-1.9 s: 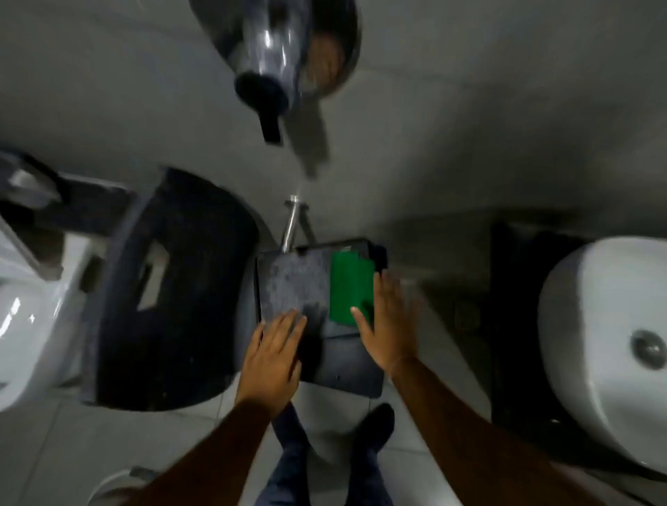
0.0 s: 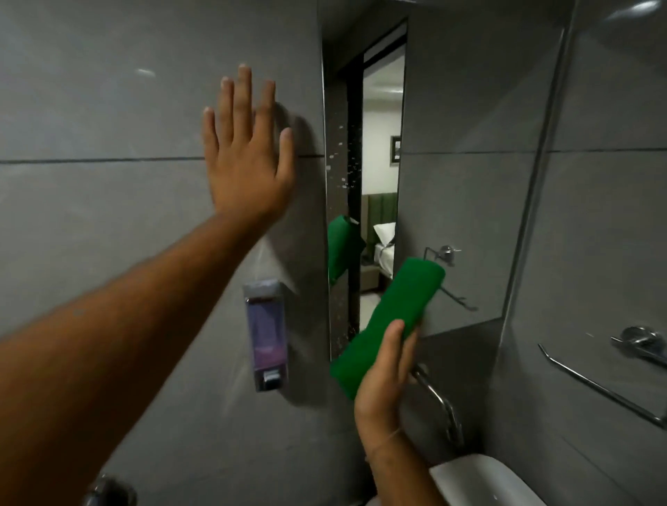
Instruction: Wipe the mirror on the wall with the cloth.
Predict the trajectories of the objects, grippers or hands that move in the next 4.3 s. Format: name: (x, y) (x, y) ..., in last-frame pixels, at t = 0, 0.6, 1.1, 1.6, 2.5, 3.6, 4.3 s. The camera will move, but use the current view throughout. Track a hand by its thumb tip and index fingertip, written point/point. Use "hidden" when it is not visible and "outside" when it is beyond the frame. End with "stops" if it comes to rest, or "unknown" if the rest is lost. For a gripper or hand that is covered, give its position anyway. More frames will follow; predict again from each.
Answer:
green cloth: (388, 326) (355, 350) (349, 185) (342, 7) (507, 159) (443, 171) outside
left hand: (290, 129)/(262, 73) (300, 141)/(278, 85) (295, 143)/(279, 85) (293, 148)/(278, 89) (297, 149)/(280, 90) (174, 183)/(159, 117) outside
right hand: (382, 307)/(400, 292) (333, 369)/(344, 337) (322, 185)/(340, 145) (321, 10)/outside (502, 153)/(535, 133) (433, 166)/(448, 151) (227, 489)/(222, 473)

